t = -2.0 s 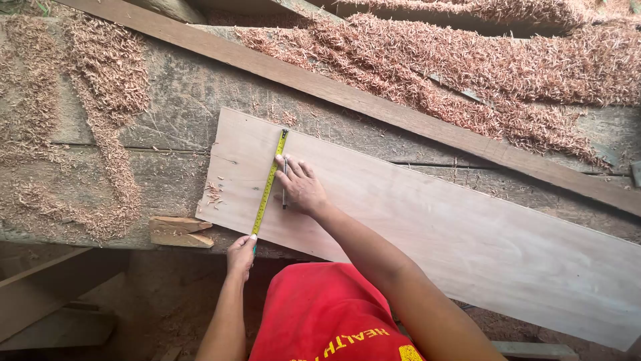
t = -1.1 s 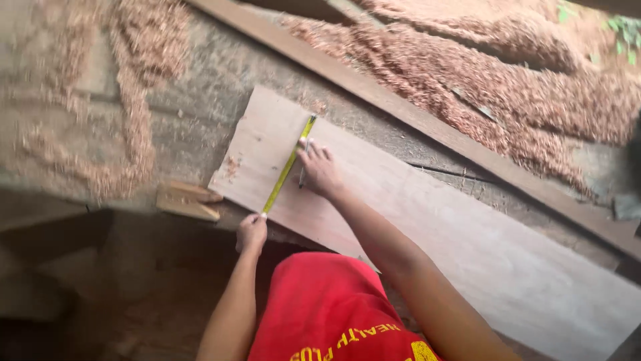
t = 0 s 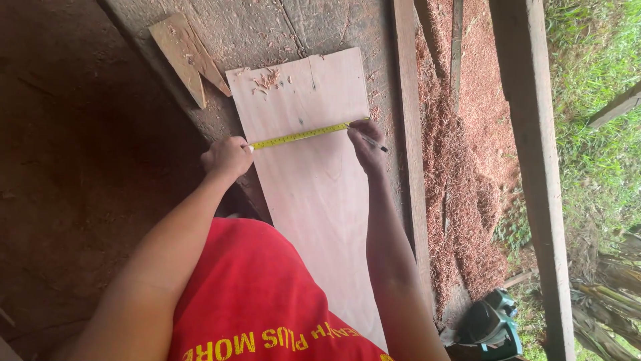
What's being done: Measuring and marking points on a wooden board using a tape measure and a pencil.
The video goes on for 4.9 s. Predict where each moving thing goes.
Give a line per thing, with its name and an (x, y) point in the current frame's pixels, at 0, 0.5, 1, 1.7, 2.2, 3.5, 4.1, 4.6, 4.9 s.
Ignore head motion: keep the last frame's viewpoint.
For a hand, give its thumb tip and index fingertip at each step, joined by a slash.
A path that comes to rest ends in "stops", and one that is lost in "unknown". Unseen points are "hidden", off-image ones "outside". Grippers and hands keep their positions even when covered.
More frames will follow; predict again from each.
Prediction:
yellow tape measure: (292, 138) (295, 136) (295, 136) (296, 135) (302, 133) (253, 150) (253, 149) (255, 147) (263, 146)
pen with black end: (370, 140) (350, 144) (348, 145) (348, 143) (337, 171) (292, 168) (288, 162) stops
left hand: (247, 147)/(246, 148) (248, 148)/(245, 149) (247, 147)/(245, 147) (247, 146)/(245, 147) (247, 146)/(247, 146) (196, 166)/(190, 164) (196, 164)/(190, 163) (196, 163)/(190, 160) (222, 159)/(214, 152)
right hand: (350, 130)/(351, 125) (332, 136)/(332, 135) (330, 137)/(330, 136) (330, 136)/(330, 134) (322, 163)/(323, 165) (279, 175)/(290, 148) (281, 169)/(292, 145) stops

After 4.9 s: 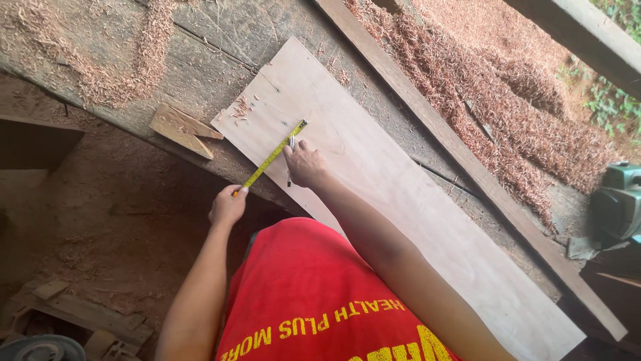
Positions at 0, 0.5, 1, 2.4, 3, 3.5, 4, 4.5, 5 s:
yellow tape measure: (268, 161) (277, 153) (279, 153) (278, 155) (278, 156) (277, 156) (278, 158) (279, 158) (281, 153)
left hand: (245, 189)/(239, 187) (257, 176)/(253, 176) (257, 177)/(257, 179) (259, 180)/(260, 176) (258, 182)/(260, 178) (258, 182)/(259, 178) (258, 181)/(260, 178) (260, 180)/(262, 177) (265, 173)/(262, 175)

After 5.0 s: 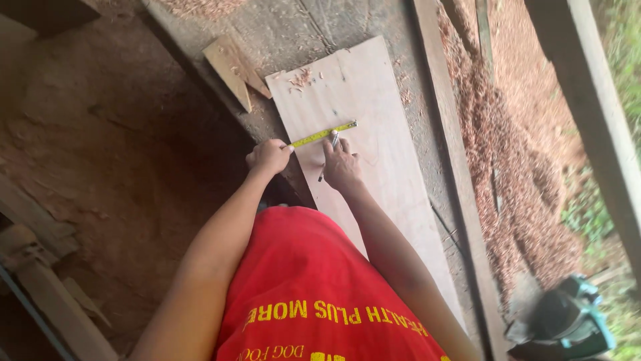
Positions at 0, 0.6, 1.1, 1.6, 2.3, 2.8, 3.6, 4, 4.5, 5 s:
yellow tape measure: (317, 136) (318, 137) (318, 138) (315, 139) (317, 138) (316, 139) (317, 137) (321, 135) (331, 151) (286, 259)
pen with black end: (329, 155) (331, 155) (355, 136) (337, 145) (336, 150) (336, 151) (331, 152) (368, 205) (404, 272) (399, 360)
left hand: (292, 147)/(286, 148) (295, 148)/(285, 150) (297, 149)/(284, 148) (297, 149)/(286, 148) (296, 148)/(285, 150) (296, 148)/(285, 150) (295, 148)/(283, 149) (296, 147)/(286, 147) (301, 162)/(295, 162) (260, 266)/(257, 262)
right hand: (327, 165)/(327, 141) (327, 165)/(326, 140) (338, 127)/(331, 126) (319, 144)/(321, 140) (318, 147)/(320, 145) (317, 148)/(320, 146) (314, 148)/(317, 145) (358, 202)/(360, 197) (399, 252)/(400, 242) (398, 353)/(416, 360)

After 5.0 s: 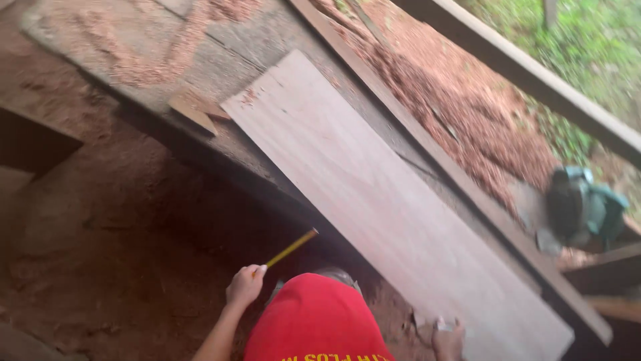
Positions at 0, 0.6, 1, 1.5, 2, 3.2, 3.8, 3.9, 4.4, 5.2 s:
yellow tape measure: (285, 252) (348, 290) (411, 306) (449, 316) (452, 290) outside outside outside stops
pen with black end: (444, 324) (441, 343) outside outside outside outside (526, 353) (520, 355) stops
pale plywood board: (389, 209) (389, 209) (389, 209) (417, 253) (417, 231) (460, 256) stops
left hand: (264, 265)/(261, 266) (331, 305)/(329, 305) (392, 318)/(387, 317) (443, 333)/(446, 339) (445, 312)/(448, 316) outside outside outside outside outside
right hand: (438, 315)/(460, 316) (432, 335)/(445, 332) outside outside outside (572, 356)/(570, 350) (519, 349)/(523, 345) (514, 353)/(516, 349) (517, 353)/(513, 352) (519, 357)/(512, 352)

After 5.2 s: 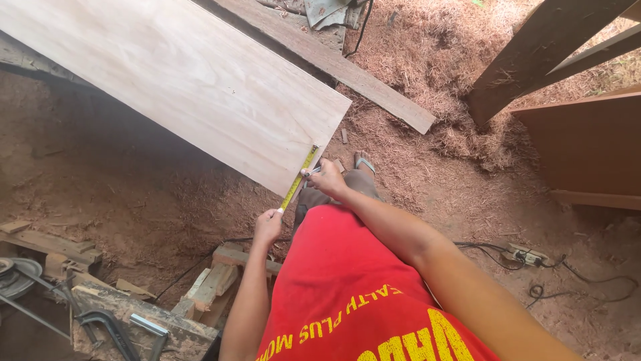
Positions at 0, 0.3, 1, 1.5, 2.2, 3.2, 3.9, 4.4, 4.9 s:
yellow tape measure: (295, 183) (296, 183) (298, 184) (300, 183) (303, 175) stops
left hand: (280, 209)/(284, 216) (281, 211)/(284, 216) (282, 211)/(285, 215) (285, 208)/(284, 208) (291, 195)/(293, 196) (291, 194)/(293, 193) stops
right hand: (301, 170)/(308, 168) (302, 172)/(309, 170) (303, 171)/(308, 169) (306, 170)/(311, 170) (307, 167)/(313, 168) (299, 187)/(301, 183) stops

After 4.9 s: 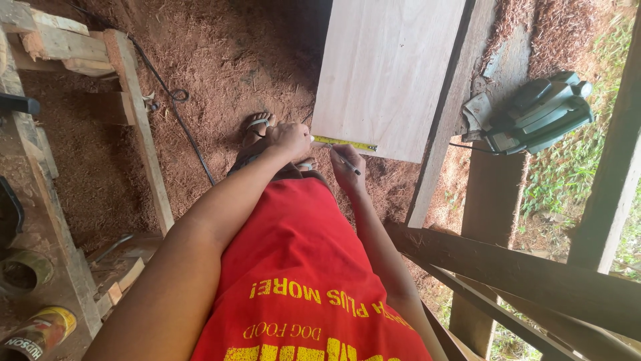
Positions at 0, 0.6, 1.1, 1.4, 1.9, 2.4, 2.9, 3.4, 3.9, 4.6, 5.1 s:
yellow tape measure: (337, 141) (339, 141) (339, 139) (344, 146) (353, 160) (349, 145) (353, 142) stops
pen with black end: (347, 161) (362, 210) (359, 208) (362, 205) (389, 180) (386, 160) stops
left hand: (309, 136)/(307, 137) (308, 137)/(306, 137) (308, 137)/(306, 137) (314, 147)/(310, 146) (314, 155)/(308, 140) (294, 135)/(291, 131) (296, 133)/(291, 129) (296, 132)/(292, 126) (296, 133)/(292, 127) (296, 132)/(293, 128) (305, 133)/(297, 129)
right hand: (331, 149)/(334, 147) (355, 210)/(356, 205) (354, 199)/(353, 194) (362, 197)/(357, 191) (389, 169)/(383, 168) (387, 149)/(386, 153) stops

